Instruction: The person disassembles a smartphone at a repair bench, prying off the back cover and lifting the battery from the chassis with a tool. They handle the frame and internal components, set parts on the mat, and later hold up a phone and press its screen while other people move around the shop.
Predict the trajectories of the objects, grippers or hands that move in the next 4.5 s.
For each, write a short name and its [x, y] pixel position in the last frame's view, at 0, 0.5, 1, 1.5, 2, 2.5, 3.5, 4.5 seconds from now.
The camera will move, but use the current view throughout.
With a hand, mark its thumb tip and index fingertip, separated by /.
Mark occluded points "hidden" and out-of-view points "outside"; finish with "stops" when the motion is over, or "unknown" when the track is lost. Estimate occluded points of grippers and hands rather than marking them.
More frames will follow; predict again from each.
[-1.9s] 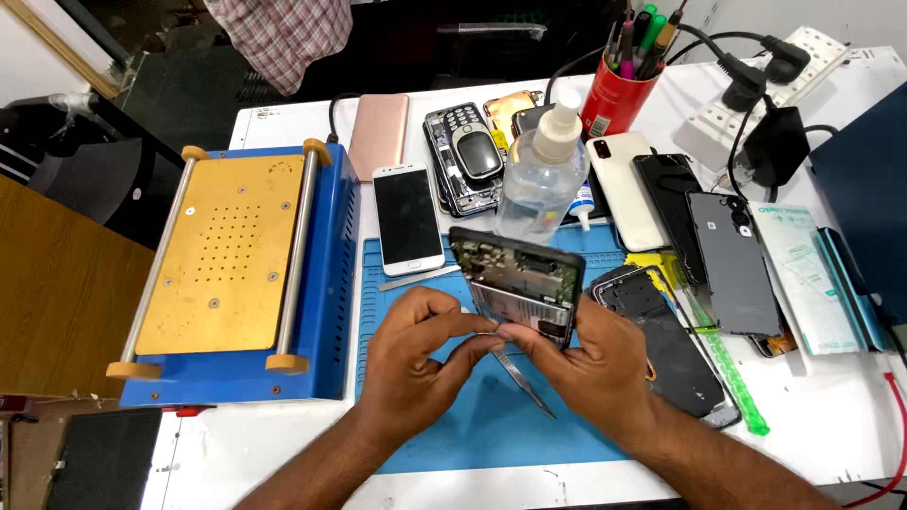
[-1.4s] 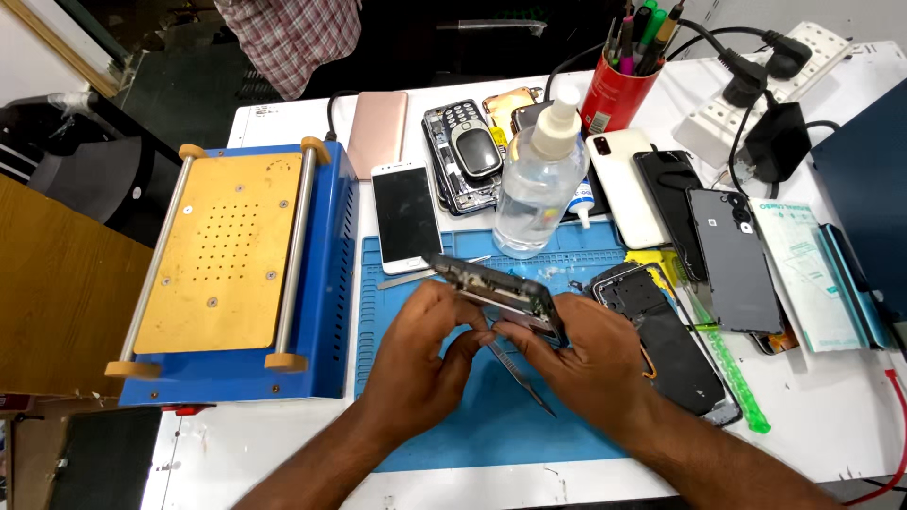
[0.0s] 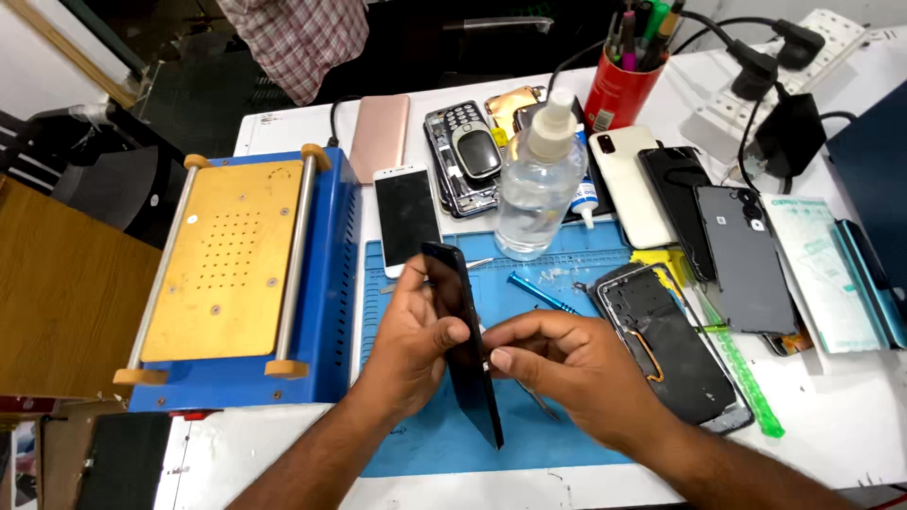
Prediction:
black Vivo smartphone with back cover removed: [463, 341] [436, 352] [430, 352] [438, 355] [439, 354] [444, 351] [450, 349] [464, 351]
left hand: [462, 328]/[450, 275] [450, 352]/[423, 278] [453, 351]/[416, 277] [460, 356]/[425, 275] [465, 354]/[428, 278] [468, 348]/[431, 274] [476, 347]/[439, 272] [489, 348]/[450, 269]
right hand: [506, 357]/[490, 344] [479, 369]/[467, 361] [480, 372]/[467, 366] [489, 375]/[476, 368] [490, 376]/[480, 372] [492, 372]/[484, 368] [499, 370]/[491, 368] [515, 371]/[504, 369]

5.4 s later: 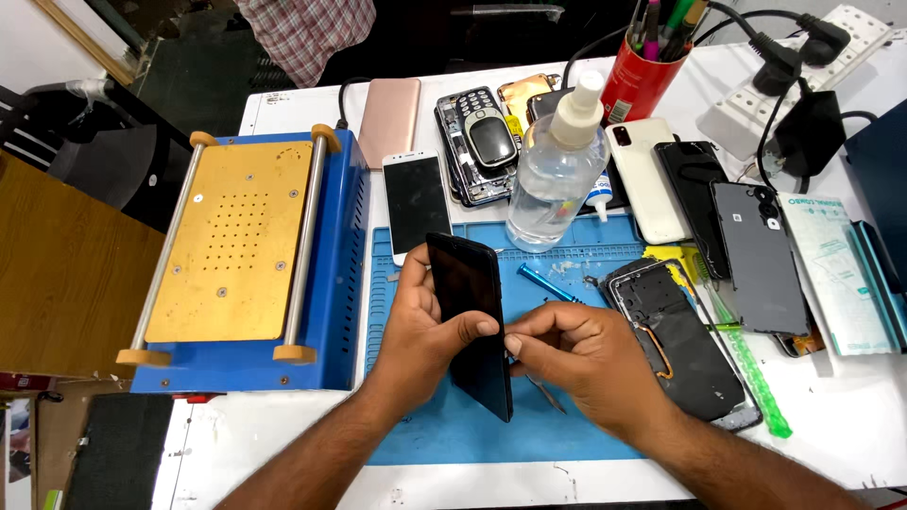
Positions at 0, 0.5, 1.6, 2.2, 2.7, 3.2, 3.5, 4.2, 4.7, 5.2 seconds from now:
black Vivo smartphone with back cover removed: [471, 324] [473, 322] [483, 321] [488, 319] stops
left hand: [496, 321]/[459, 251] [499, 319]/[462, 250] [509, 318]/[470, 248] [514, 316]/[475, 247] [518, 314]/[478, 247] [516, 314]/[479, 245] [516, 313]/[477, 244] [521, 320]/[481, 242] stops
right hand: [518, 344]/[510, 345] [519, 342]/[511, 341] [529, 341]/[520, 340] [534, 339]/[525, 339] [540, 338]/[529, 337] [539, 338]/[530, 335] [538, 342]/[529, 335] [536, 347]/[532, 343] stops

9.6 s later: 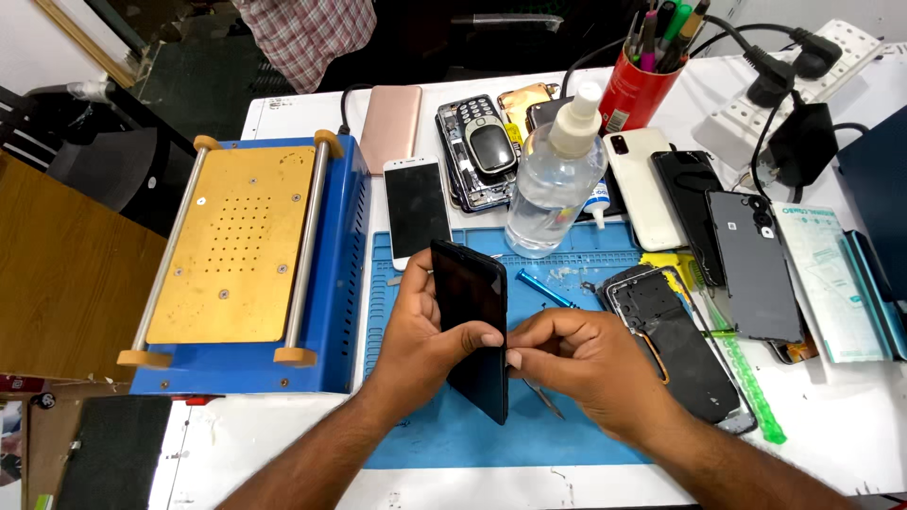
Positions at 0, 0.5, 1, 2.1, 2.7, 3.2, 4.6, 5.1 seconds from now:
left hand: [502, 335]/[463, 254] [503, 335]/[464, 254] [503, 334]/[466, 255] [505, 333]/[467, 254] [507, 333]/[467, 253] [507, 333]/[467, 252] [499, 317]/[464, 246] [498, 312]/[463, 247]
right hand: [518, 361]/[512, 359] [518, 359]/[512, 355] [520, 358]/[514, 354] [520, 358]/[516, 356] [522, 357]/[516, 355] [523, 357]/[519, 355] [554, 325]/[541, 340] [529, 343]/[516, 325]

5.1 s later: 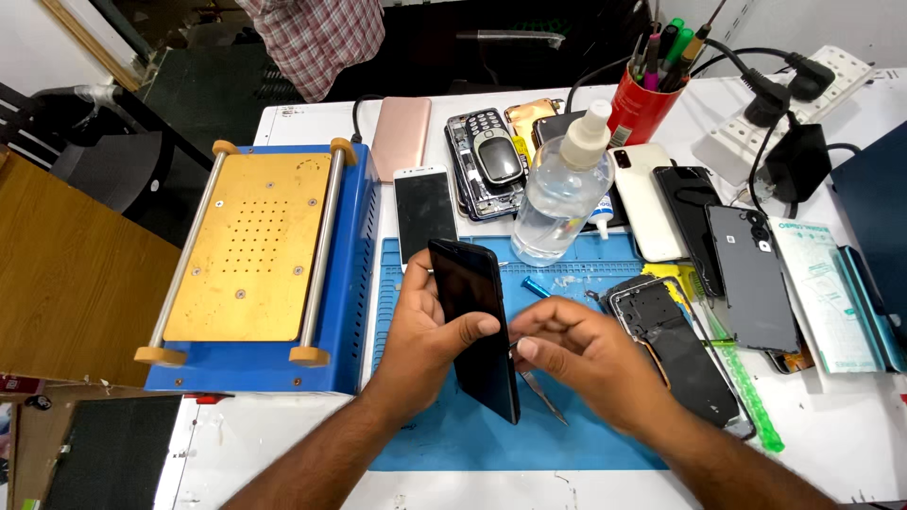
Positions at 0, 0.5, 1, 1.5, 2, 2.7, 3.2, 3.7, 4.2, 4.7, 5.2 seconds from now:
black Vivo smartphone with back cover removed: [475, 329] [474, 307] [479, 303] [522, 289] [521, 332] [524, 335] [524, 333] [519, 322] [511, 313] [524, 317] [528, 320]
left hand: [496, 319]/[463, 256] [473, 295]/[452, 246] [443, 292]/[462, 265] [474, 309]/[465, 268] [486, 330]/[474, 291] [491, 353]/[484, 313] [495, 356]/[487, 348] [493, 335]/[482, 318] [498, 324]/[480, 308] [507, 324]/[496, 313] [505, 327]/[502, 314]
right hand: [525, 350]/[513, 334] [497, 374]/[501, 343] [516, 369]/[503, 331] [558, 337]/[572, 271] [566, 374]/[545, 305] [568, 373]/[548, 303] [567, 373]/[548, 303] [551, 347]/[547, 297] [544, 334]/[547, 325] [556, 329]/[556, 322] [560, 329]/[559, 322]

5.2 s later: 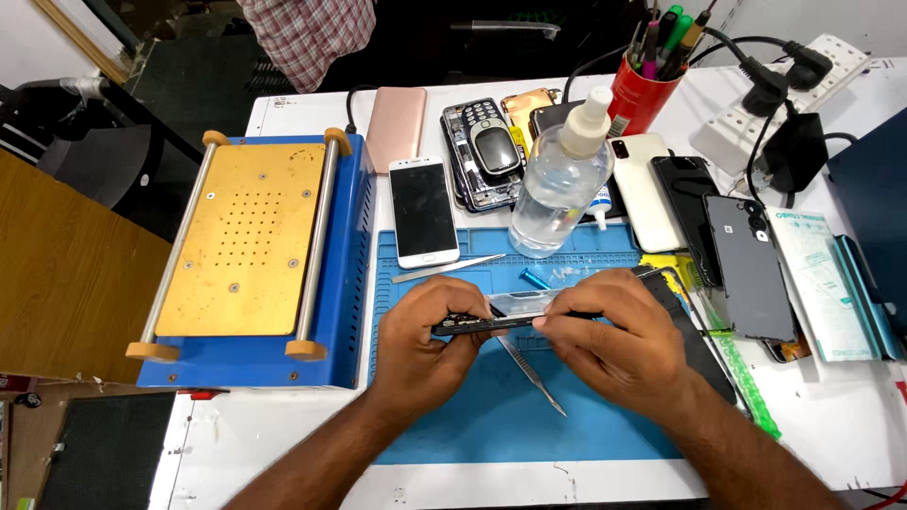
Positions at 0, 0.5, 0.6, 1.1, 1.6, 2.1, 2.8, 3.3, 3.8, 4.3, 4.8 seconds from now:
black Vivo smartphone with back cover removed: [514, 320] [509, 321] [505, 320] [504, 316] [505, 316] [502, 320] [502, 319] [519, 352] [524, 352] [532, 353] [548, 329]
left hand: [492, 328]/[488, 315] [487, 330]/[480, 318] [485, 328]/[478, 315] [488, 326]/[476, 314] [489, 327]/[477, 312] [487, 331]/[475, 319] [486, 331]/[473, 317] [498, 344]/[481, 295] [504, 341]/[485, 280] [484, 312]/[478, 260] [456, 278]/[470, 263]
right hand: [546, 329]/[544, 323] [539, 334]/[539, 326] [537, 336]/[537, 324] [534, 332]/[534, 321] [536, 333]/[535, 319] [533, 336]/[532, 325] [531, 335]/[530, 324] [565, 295]/[518, 291] [532, 337]/[492, 324] [547, 340]/[501, 320] [570, 316]/[516, 299]

